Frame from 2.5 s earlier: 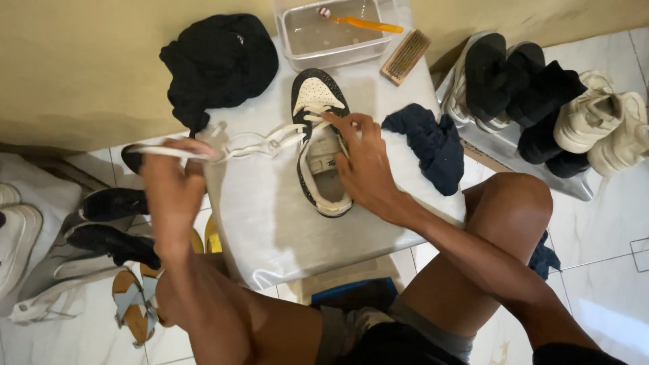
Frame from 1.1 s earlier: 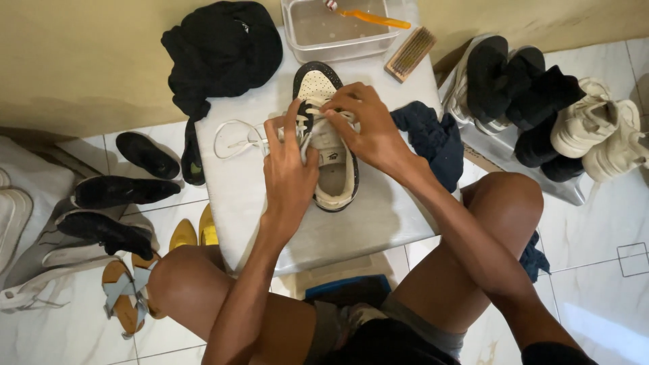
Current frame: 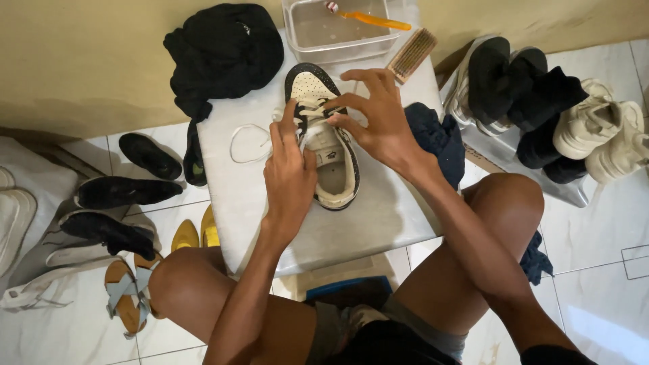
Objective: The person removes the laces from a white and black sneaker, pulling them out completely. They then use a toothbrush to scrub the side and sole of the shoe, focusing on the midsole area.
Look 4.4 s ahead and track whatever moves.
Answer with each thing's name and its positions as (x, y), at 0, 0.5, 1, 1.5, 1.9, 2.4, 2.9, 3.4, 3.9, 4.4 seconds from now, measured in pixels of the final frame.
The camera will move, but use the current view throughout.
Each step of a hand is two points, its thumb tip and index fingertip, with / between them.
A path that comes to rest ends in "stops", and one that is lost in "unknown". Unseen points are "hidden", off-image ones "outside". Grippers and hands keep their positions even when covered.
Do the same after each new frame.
white shoelace: (309, 114) (328, 111) (317, 119) (350, 110) (329, 114) (314, 119) (308, 117) (303, 116) (303, 120) (309, 116)
left hand: (302, 156)/(293, 102) (307, 155)/(284, 102) (304, 155)/(294, 102) (300, 154)/(292, 106) (300, 132)/(300, 111) (306, 119)/(308, 123) (318, 124)/(308, 120) (278, 98)/(291, 110) (291, 115)/(297, 116) (298, 111)/(296, 119)
right hand: (329, 121)/(329, 111) (404, 84)/(396, 71) (336, 125)/(328, 117) (462, 78)/(461, 78) (372, 108)/(365, 101) (333, 129)/(321, 118) (326, 145)/(318, 115) (346, 146)/(321, 107) (347, 146)/(322, 109) (345, 144)/(324, 104)

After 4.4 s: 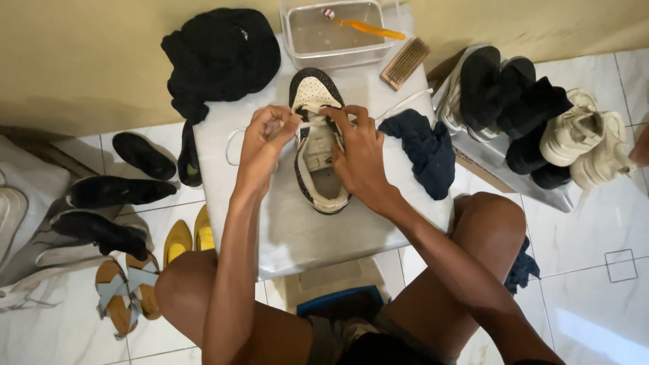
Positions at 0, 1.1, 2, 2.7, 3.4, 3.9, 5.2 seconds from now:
white shoelace: (305, 124) (304, 123) (306, 124) (292, 117) (269, 114) (308, 119) (306, 118)
left hand: (295, 118)/(293, 126) (305, 123)/(308, 123) (304, 122)/(306, 124) (271, 109)/(275, 106) (205, 99)/(208, 104) (304, 120)/(301, 125) (302, 118)/(306, 133)
right hand: (340, 151)/(320, 111) (341, 151)/(322, 113) (335, 144)/(319, 117) (335, 134)/(318, 115) (334, 131)/(314, 113) stops

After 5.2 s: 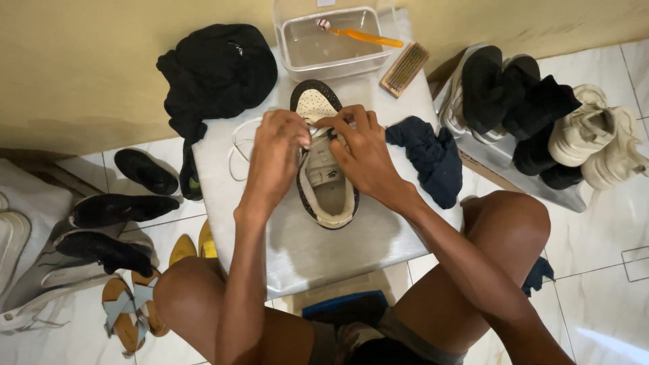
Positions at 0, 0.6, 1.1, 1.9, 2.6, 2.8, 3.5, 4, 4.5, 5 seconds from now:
white shoelace: (311, 131) (285, 132) (311, 131) (288, 135) (311, 130) (316, 125) (324, 120) (310, 125) stops
left hand: (307, 132)/(313, 146) (255, 114)/(262, 108) (315, 125)/(310, 136) (275, 140)/(276, 153) (310, 160)/(305, 105) (307, 156)/(304, 112) (300, 152)/(304, 110) (305, 157)/(301, 109) stops
right hand: (336, 142)/(315, 127) (334, 143)/(315, 128) (334, 145)/(316, 128) (336, 140)/(319, 124) (325, 132)/(323, 134) (347, 107)/(332, 116) (374, 102)/(366, 90) (326, 129)/(313, 119) (338, 125)/(335, 120) (323, 130)/(322, 132)

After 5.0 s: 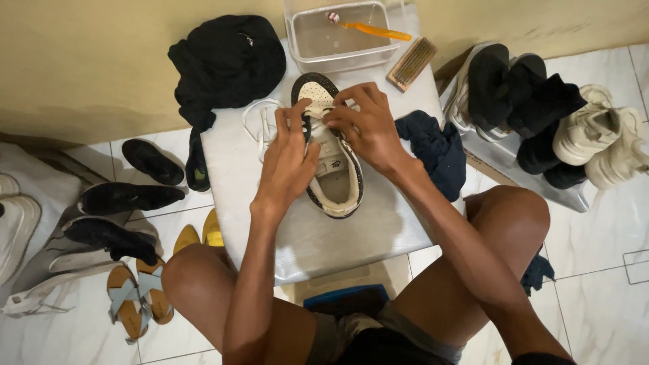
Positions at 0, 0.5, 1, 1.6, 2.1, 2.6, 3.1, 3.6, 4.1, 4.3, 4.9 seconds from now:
white shoelace: (317, 120) (318, 118) (341, 116) (322, 119) (345, 113) (319, 118) (334, 114) (332, 106) (311, 118) (307, 117) (315, 115)
left hand: (309, 148)/(309, 103) (311, 149)/(309, 105) (312, 148)/(308, 112) (312, 152)/(308, 108) (308, 148)/(297, 101) (308, 151)/(301, 105) (306, 146)/(297, 102) (306, 125)/(302, 104) (302, 114)/(305, 118) (286, 113)/(300, 115) (311, 115)/(305, 120)
right hand: (328, 121)/(326, 123) (323, 126)/(331, 123) (432, 92)/(437, 90) (338, 117)/(338, 121) (454, 94)/(450, 82) (335, 120)/(328, 115) (396, 113)/(398, 101) (379, 111)/(368, 95) (317, 162)/(317, 129) (334, 155)/(323, 127) (334, 156)/(324, 128)

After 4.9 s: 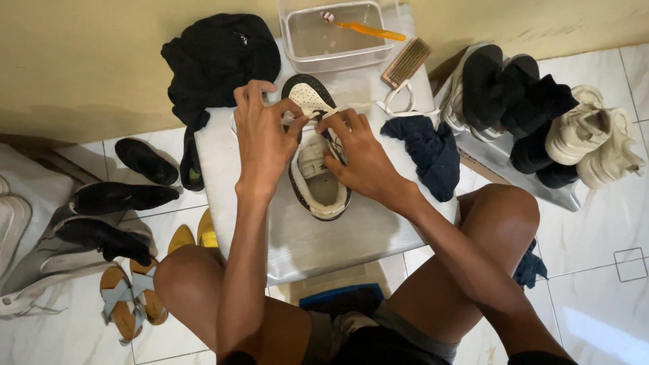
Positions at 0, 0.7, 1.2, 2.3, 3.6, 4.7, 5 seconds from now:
white shoelace: (309, 116) (295, 122) (311, 122) (306, 119) (259, 119) (285, 118) (282, 128)
left hand: (306, 116)/(299, 120) (269, 96)/(280, 107) (314, 114)/(303, 125) (305, 111)/(303, 115) (166, 125)/(166, 118) (261, 116)/(271, 124) (273, 134)/(279, 142)
right hand: (328, 156)/(318, 129) (330, 152)/(317, 132) (332, 151)/(322, 133) (331, 151)/(322, 132) (328, 152)/(320, 128) (326, 148)/(316, 130) (336, 140)/(322, 124)

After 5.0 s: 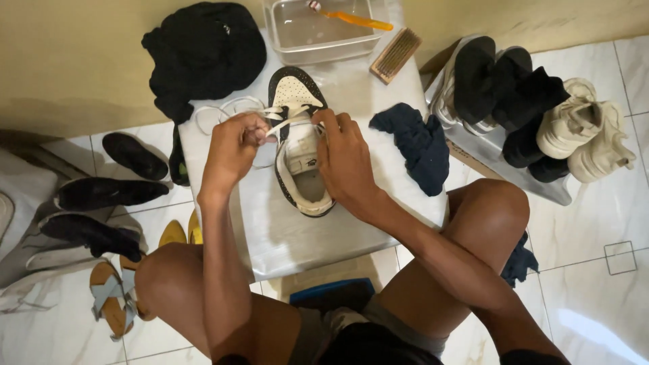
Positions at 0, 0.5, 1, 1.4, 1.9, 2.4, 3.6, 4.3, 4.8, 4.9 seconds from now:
white shoelace: (272, 126) (268, 129) (267, 127) (253, 118) (216, 131) (224, 134) (226, 134) (228, 135) (222, 139) (223, 140)
left hand: (262, 132)/(269, 140) (269, 137)/(275, 144) (272, 137)/(276, 143) (238, 133)/(246, 132) (287, 130)/(275, 93) (292, 145)/(290, 85) (292, 145)/(287, 85) (295, 144)/(278, 86) stops
right hand: (326, 137)/(311, 121) (331, 138)/(312, 111) (325, 136)/(304, 122) (329, 137)/(308, 119) (304, 107)/(297, 107) (300, 121)/(304, 115) (297, 130)/(302, 127) (338, 95)/(333, 60) (317, 112)/(312, 115) (315, 113)/(313, 115)

